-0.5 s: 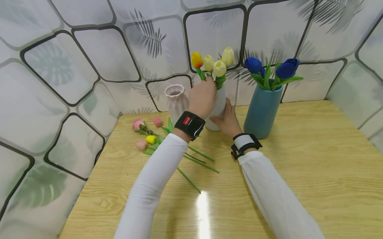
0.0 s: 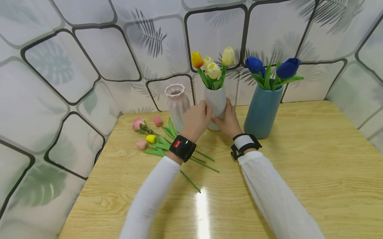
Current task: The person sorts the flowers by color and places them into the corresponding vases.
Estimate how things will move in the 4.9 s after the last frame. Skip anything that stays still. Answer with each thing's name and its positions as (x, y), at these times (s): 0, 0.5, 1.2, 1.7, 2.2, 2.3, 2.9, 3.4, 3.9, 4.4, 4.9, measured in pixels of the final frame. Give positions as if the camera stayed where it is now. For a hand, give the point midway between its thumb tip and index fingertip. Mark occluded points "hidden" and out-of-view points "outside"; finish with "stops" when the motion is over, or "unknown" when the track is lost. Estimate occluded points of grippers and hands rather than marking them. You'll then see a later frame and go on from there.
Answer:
left hand: (206, 109) (198, 129) (186, 138) (187, 147) (193, 151) (194, 150) (199, 145) (194, 143) (189, 140) (188, 136) (188, 135)
right hand: (219, 107) (219, 108) (223, 118) (224, 116) (221, 116) (221, 116) (222, 117) (221, 119) (220, 121) (220, 123) (217, 126)

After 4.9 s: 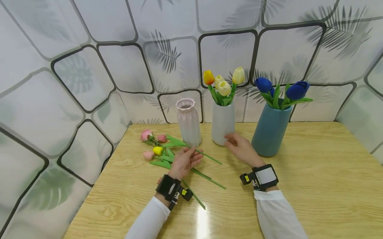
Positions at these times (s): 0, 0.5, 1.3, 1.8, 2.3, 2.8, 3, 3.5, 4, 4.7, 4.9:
deep pink tulip: (178, 143) (165, 128) (130, 118) (145, 105) (173, 104) (185, 92) stops
left hand: (195, 147) (185, 137) (167, 114) (175, 102) (182, 105) (186, 105) (182, 99) (188, 119) (189, 153) (194, 169) (198, 172)
right hand: (225, 140) (215, 144) (198, 127) (193, 120) (191, 117) (190, 118) (191, 118) (191, 118) (190, 118) (196, 123) (199, 125)

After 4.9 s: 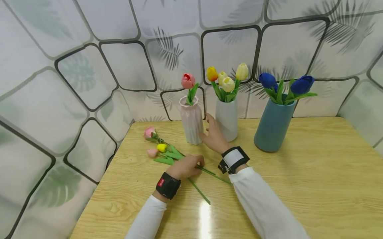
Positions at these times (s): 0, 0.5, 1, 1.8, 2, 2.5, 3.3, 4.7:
bright yellow tulip: (177, 155) (178, 154) (178, 154) (185, 144) (186, 142) (186, 144) (172, 132) (183, 97)
left hand: (202, 169) (204, 170) (202, 169) (204, 153) (201, 148) (200, 150) (196, 142) (210, 96)
right hand: (203, 122) (207, 130) (208, 131) (211, 129) (212, 128) (213, 129) (225, 125) (235, 123)

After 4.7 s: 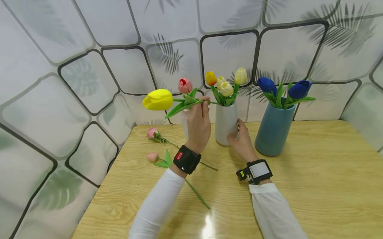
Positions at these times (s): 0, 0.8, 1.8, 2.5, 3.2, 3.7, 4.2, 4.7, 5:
bright yellow tulip: (181, 101) (213, 77) (219, 87) stops
pale pink tulip: (168, 164) (168, 164) (168, 164) (168, 164) (168, 164) (171, 162) (172, 165) (176, 165) (180, 163)
left hand: (208, 100) (222, 98) (217, 113) (197, 156) (189, 169) (191, 176) (201, 172) (204, 168) (207, 166)

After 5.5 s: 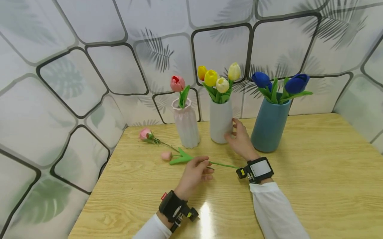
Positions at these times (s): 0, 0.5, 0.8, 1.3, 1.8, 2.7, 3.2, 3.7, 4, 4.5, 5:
pale pink tulip: (186, 158) (185, 158) (179, 159) (164, 142) (127, 122) (145, 84) (170, 97) (169, 101) stops
left hand: (208, 159) (206, 161) (200, 157) (187, 144) (165, 121) (167, 89) (176, 102) (177, 123) (182, 149) (196, 161) (187, 166)
right hand: (230, 125) (230, 125) (230, 129) (217, 140) (205, 135) (194, 126) (193, 128) (195, 133) (199, 136) (203, 137) (204, 136)

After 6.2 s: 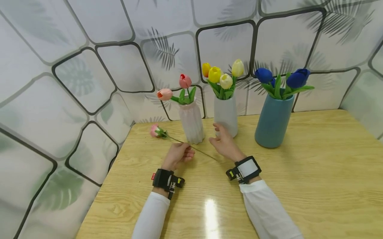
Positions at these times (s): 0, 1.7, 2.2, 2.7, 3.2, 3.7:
pink rose: (170, 137) hidden hidden hidden (161, 74) (168, 65)
right hand: (212, 130) (219, 128) (213, 131) (195, 119) (195, 114) (197, 114)

